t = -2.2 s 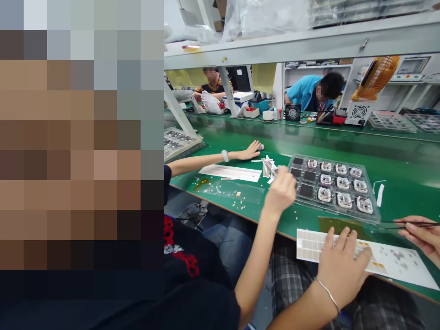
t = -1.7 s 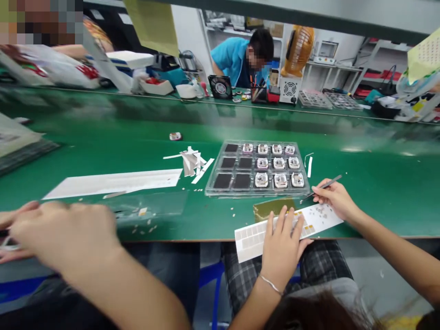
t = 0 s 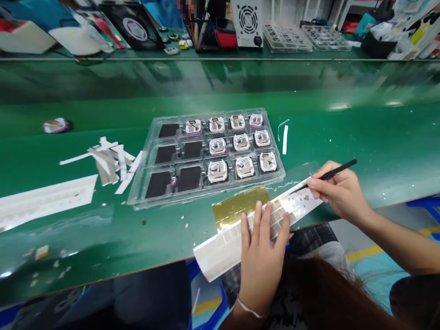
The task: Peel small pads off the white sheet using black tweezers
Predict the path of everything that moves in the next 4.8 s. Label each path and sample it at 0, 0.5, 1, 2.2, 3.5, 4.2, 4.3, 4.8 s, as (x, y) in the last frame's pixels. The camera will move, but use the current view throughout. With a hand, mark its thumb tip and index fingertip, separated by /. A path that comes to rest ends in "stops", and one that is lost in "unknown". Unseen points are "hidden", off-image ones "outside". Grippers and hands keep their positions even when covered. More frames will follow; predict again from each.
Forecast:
black tweezers: (324, 177) (314, 189) (299, 184) (301, 185) (305, 177) (299, 180) stops
left hand: (286, 233)/(288, 216) (277, 234)/(287, 231) (275, 236)/(285, 226) (275, 234)/(284, 225) (275, 242)/(280, 229) stops
right hand: (305, 182)/(314, 181) (301, 193)/(308, 194) (286, 190)/(295, 190) (286, 194)/(296, 193) (291, 185)/(300, 182) (285, 188)/(296, 184) stops

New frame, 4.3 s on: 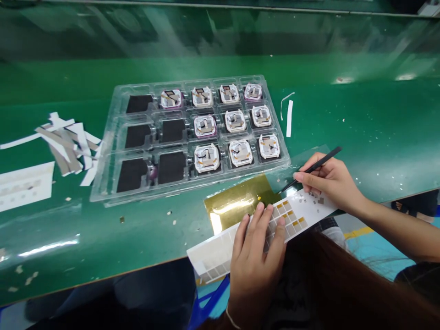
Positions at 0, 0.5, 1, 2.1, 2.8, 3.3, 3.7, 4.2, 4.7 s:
black tweezers: (310, 170) (312, 170) (312, 168) (325, 185) stops
right hand: (292, 178)/(305, 174) (292, 181)/(303, 175) (295, 174)/(305, 173) (308, 194)/(318, 193) (305, 200)/(316, 197) stops

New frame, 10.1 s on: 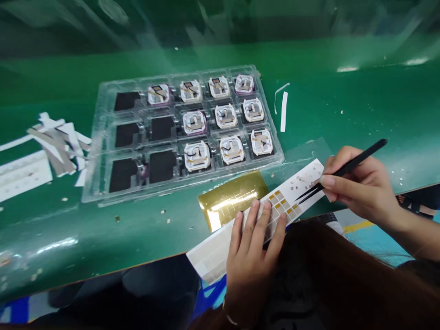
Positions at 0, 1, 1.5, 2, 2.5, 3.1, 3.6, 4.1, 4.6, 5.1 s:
black tweezers: (342, 171) (307, 166) (306, 167) (304, 165) (342, 155) (306, 164) stops
white sheet of small pads: (258, 221) (259, 232) (260, 233) (262, 231) (277, 231) (263, 224) (260, 221) stops
left hand: (273, 236)/(284, 219) (264, 240)/(280, 230) (267, 241)/(280, 229) (264, 241)/(278, 229) (278, 262)/(292, 248) (271, 232)/(286, 216) (267, 234)/(285, 219) (268, 233)/(286, 219) (268, 234)/(285, 219) (285, 226)/(285, 219)
right hand: (316, 180)/(329, 176) (287, 176)/(300, 172) (286, 177)/(298, 171) (289, 171)/(299, 168) (333, 153)/(347, 154) (290, 170)/(301, 168) (285, 170)/(298, 170) (284, 173)/(297, 171) stops

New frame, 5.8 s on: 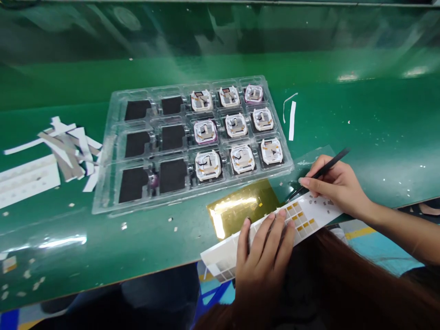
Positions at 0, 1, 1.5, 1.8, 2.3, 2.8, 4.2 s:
black tweezers: (316, 176) (315, 175) (326, 191) (325, 192) (325, 193) (325, 193) (312, 181)
left hand: (285, 243)/(292, 226) (285, 244)/(293, 226) (284, 245)/(293, 235) (283, 245)/(292, 235) (285, 244)/(293, 235) (284, 243)/(288, 227) (284, 244)/(290, 229)
right hand: (297, 184)/(311, 180) (299, 179)/(311, 178) (306, 204)/(318, 200) (304, 205)/(317, 202) (304, 206)/(314, 203) (303, 206)/(315, 202) (292, 191)/(305, 187)

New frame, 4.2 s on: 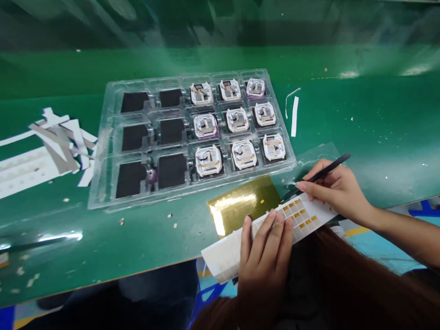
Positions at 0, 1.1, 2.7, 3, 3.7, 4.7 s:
black tweezers: (316, 177) (320, 176) hidden hidden outside outside
white sheet of small pads: (269, 235) (271, 233) (310, 250) stops
left hand: (286, 241)/(292, 225) (296, 244)/(291, 223) outside outside outside outside
right hand: (295, 187)/(309, 183) (306, 180)/(316, 179) unknown

